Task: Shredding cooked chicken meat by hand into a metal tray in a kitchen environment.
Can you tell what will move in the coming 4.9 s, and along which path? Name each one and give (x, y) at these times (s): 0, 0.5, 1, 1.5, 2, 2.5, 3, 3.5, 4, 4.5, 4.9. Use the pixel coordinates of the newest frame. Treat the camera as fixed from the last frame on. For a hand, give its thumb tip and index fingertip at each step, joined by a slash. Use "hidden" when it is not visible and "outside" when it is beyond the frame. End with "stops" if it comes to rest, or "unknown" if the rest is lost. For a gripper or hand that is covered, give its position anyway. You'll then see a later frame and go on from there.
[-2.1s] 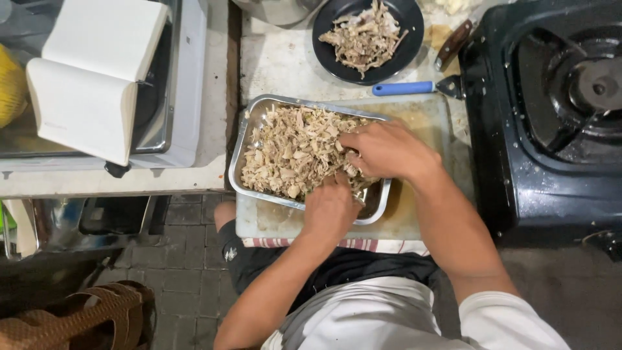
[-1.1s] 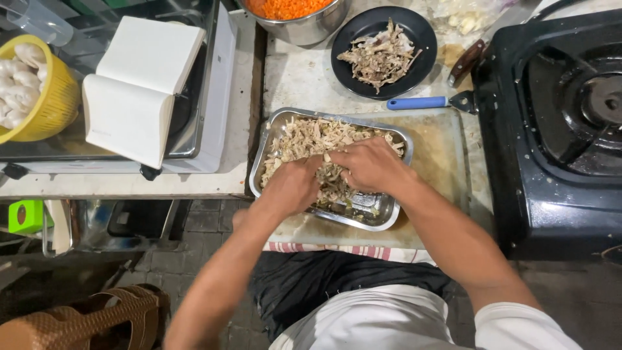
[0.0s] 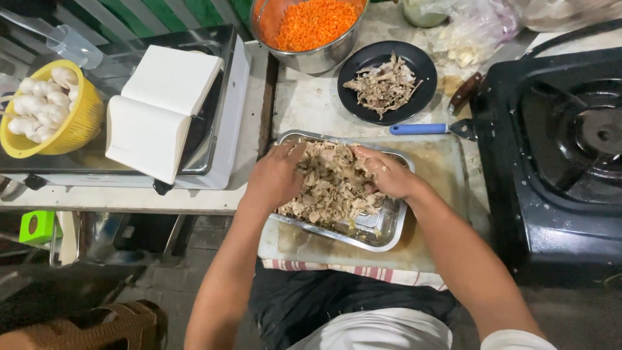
shredded cooked chicken: (330, 181) (336, 171) (336, 174) (326, 177) (330, 179) (337, 178) (335, 172) (340, 179) (349, 181) (342, 180) (335, 179)
left hand: (298, 173)/(306, 145) (332, 180)/(325, 155) (340, 189)/(330, 169) (313, 172)/(315, 163) (312, 178)/(318, 164) (323, 193)/(331, 161) (339, 188)/(337, 172) (327, 187)/(338, 170) (339, 168)/(339, 158) (328, 185)/(332, 172) (322, 187)/(323, 177)
right hand: (369, 159)/(358, 145) (347, 164)/(340, 155) (351, 170)/(348, 162) (354, 178)/(332, 153) (337, 190)/(328, 182) (353, 165)/(347, 149) (352, 177)/(345, 166) (356, 180)/(354, 167) (363, 177)/(359, 169) (369, 163)/(356, 152) (352, 177)/(356, 173)

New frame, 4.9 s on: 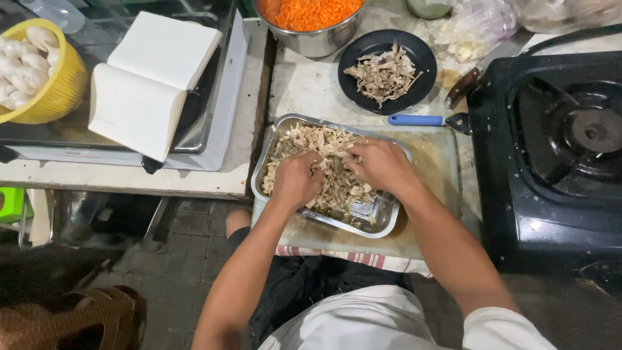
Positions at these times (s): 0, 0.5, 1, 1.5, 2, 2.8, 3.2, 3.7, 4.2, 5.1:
shredded cooked chicken: (331, 165) (338, 163) (336, 161) (338, 167) (334, 166) (319, 163) (324, 166) (330, 167) (329, 161) (341, 169)
left hand: (319, 173)/(319, 163) (332, 174)/(341, 134) (314, 161)/(325, 145) (337, 153)/(344, 150) (318, 166)/(326, 148) (319, 195)/(318, 188) (325, 192)/(327, 187) (312, 188)/(314, 163) (342, 188)/(345, 176) (334, 169)/(336, 163)
right hand: (350, 164)/(353, 161) (349, 152)/(354, 157) (356, 138)/(357, 144) (344, 165)/(339, 149) (352, 174)/(347, 148) (359, 172)/(347, 163) (353, 183)/(355, 180) (355, 166)/(355, 159) (363, 180)/(359, 179) (360, 143)/(341, 153)

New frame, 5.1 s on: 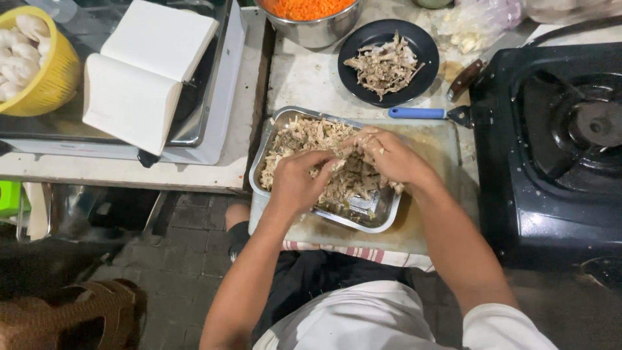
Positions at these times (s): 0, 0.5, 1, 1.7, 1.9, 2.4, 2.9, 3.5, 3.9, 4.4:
shredded cooked chicken: (342, 161) (344, 161) (338, 158) (333, 154) (329, 156) (324, 151) (332, 157) (317, 147) (329, 158) (328, 161)
left hand: (335, 162)/(337, 156) (331, 168)/(340, 156) (330, 170)/(329, 150) (318, 157)/(321, 141) (316, 161)/(319, 149) (312, 164)/(315, 144) (326, 139)/(322, 127) (304, 153)/(301, 140) (292, 137)/(294, 122) (321, 154)/(322, 139)
right hand: (362, 135)/(342, 145) (362, 126)/(366, 133) (357, 142)/(342, 136) (348, 167)/(339, 152) (347, 163)/(341, 153) (355, 160)/(332, 147) (350, 149)/(334, 142) (340, 153)/(323, 138) (362, 145)/(349, 116) (331, 150)/(333, 137)

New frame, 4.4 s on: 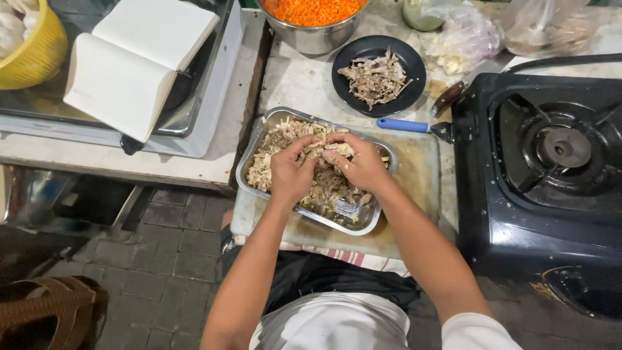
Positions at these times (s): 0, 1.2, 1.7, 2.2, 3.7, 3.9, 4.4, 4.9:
left hand: (315, 153)/(317, 139) (336, 157)/(335, 143) (324, 156)/(322, 149) (320, 154)/(320, 149) (311, 169)/(316, 162) (308, 176)/(317, 160) (311, 155)/(320, 169) (310, 156)/(316, 168)
right hand: (324, 151)/(327, 139) (331, 152)/(329, 141) (326, 162)/(322, 155) (330, 159)/(325, 149) (325, 156)/(322, 151) (324, 158)/(322, 149) (320, 169)/(321, 157) (334, 150)/(329, 148)

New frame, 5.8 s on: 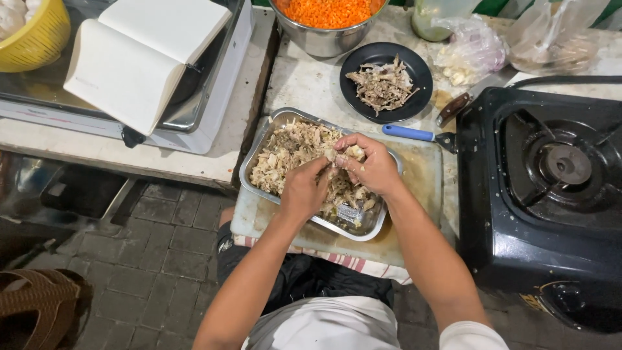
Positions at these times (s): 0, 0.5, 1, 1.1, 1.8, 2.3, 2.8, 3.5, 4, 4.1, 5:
left hand: (335, 173)/(332, 168) (324, 174)/(329, 177) (321, 173)/(322, 173) (325, 169)/(324, 166) (368, 78)/(367, 81) (335, 144)/(349, 132) (326, 157)/(331, 148) (328, 165)/(331, 152) (324, 177)/(322, 172) (315, 166)/(326, 156) (319, 181)/(318, 174)
right hand: (337, 156)/(338, 146) (340, 166)/(336, 159) (351, 155)/(342, 145) (350, 156)/(343, 146) (350, 174)/(341, 154) (353, 153)/(343, 139) (341, 159)/(331, 150) (335, 158)/(339, 173) (348, 156)/(341, 155) (346, 158)/(337, 156) (340, 170)/(331, 156)

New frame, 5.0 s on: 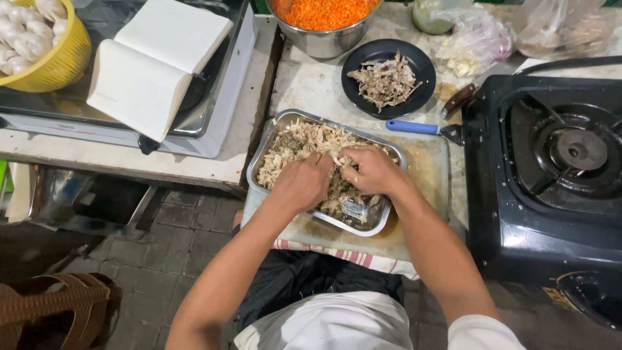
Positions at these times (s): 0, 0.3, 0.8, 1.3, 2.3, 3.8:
left hand: (323, 178)/(322, 171) (324, 179)/(319, 177) (327, 185)/(321, 186) (321, 166)/(322, 173) (328, 176)/(322, 180) (327, 154)/(319, 171)
right hand: (344, 166)/(334, 154) (342, 170)/(332, 158) (339, 151)/(332, 158) (333, 164)/(328, 145) (342, 155)/(336, 149) (338, 166)/(332, 142)

